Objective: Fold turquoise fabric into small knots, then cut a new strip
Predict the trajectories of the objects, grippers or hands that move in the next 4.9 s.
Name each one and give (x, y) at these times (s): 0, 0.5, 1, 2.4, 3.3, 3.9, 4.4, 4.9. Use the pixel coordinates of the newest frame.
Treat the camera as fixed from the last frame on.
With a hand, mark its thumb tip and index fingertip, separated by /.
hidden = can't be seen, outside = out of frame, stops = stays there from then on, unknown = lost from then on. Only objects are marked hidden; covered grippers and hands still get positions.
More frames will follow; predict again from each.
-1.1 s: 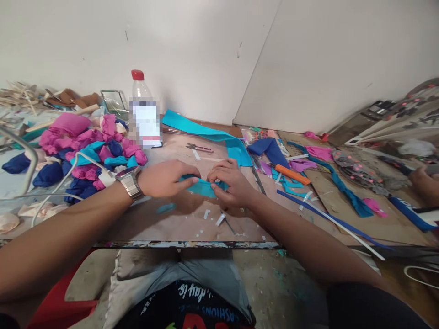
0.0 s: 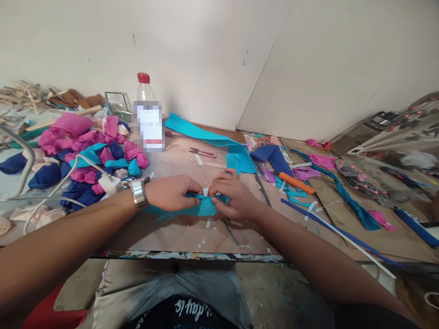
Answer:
turquoise fabric strip: (206, 204) (211, 187) (210, 187) (205, 208) (206, 208) (206, 206) stops
left hand: (198, 201)/(193, 206) (199, 183)/(200, 180) (203, 177)/(200, 181) (203, 206)/(192, 209) (203, 208)/(187, 206) (205, 207)/(188, 205) (201, 199)/(194, 205) (207, 201)/(196, 206)
right hand: (213, 197)/(213, 200) (221, 182)/(222, 185) (221, 182)/(221, 185) (210, 201)/(209, 203) (212, 200)/(212, 203) (207, 200)/(208, 201) stops

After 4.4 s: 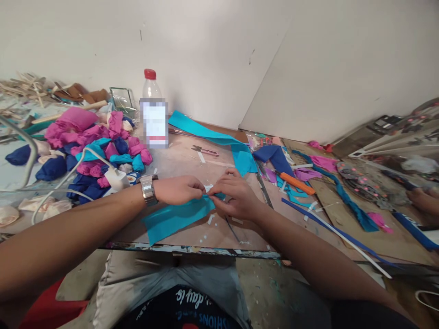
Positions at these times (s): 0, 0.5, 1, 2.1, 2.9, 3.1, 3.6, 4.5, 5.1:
left hand: (204, 196)/(196, 202) (209, 198)/(198, 203) (206, 195)/(198, 201) (208, 193)/(200, 199) (210, 193)/(206, 195) (210, 193)/(203, 196) (206, 193)/(204, 196) (205, 196)/(192, 201) (206, 203)/(190, 203)

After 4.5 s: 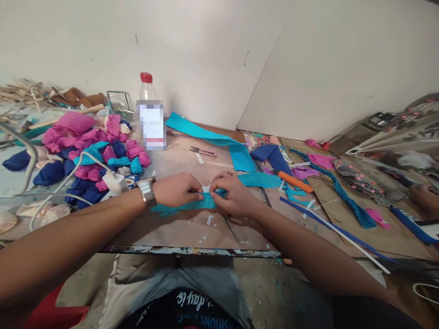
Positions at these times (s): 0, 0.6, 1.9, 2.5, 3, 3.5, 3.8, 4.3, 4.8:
left hand: (203, 197)/(191, 202) (204, 204)/(189, 204) (208, 195)/(198, 203) (208, 195)/(200, 199) (204, 194)/(203, 198) (206, 196)/(203, 199) (205, 194)/(205, 196) (205, 193)/(204, 196) (208, 197)/(195, 203)

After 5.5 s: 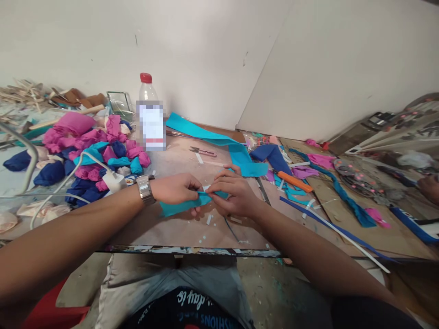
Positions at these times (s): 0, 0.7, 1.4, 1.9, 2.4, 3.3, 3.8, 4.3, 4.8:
left hand: (202, 203)/(202, 208) (211, 193)/(201, 204) (211, 195)/(200, 202) (205, 192)/(202, 195) (206, 192)/(203, 192) (207, 192)/(204, 192) (203, 193)/(201, 195) (202, 192)/(199, 199) (194, 188)/(198, 193)

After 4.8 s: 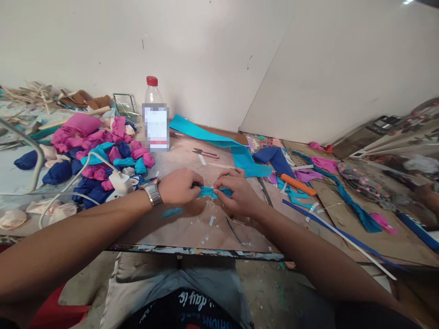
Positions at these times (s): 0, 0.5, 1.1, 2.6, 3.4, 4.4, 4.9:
left hand: (197, 189)/(201, 194) (203, 198)/(198, 202) (208, 200)/(199, 204) (209, 204)/(205, 210) (217, 193)/(209, 207) (208, 197)/(203, 201) (204, 205)/(206, 209)

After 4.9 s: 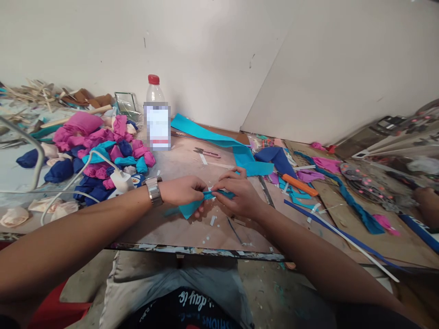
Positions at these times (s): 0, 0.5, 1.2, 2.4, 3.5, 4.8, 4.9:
turquoise fabric strip: (208, 196) (208, 197) (212, 192) (217, 192) stops
left hand: (205, 205)/(207, 208) (217, 195)/(206, 205) (208, 193)/(204, 202) (209, 192)/(208, 194) (207, 193)/(207, 197) (210, 191)/(205, 198) (212, 192)/(206, 199)

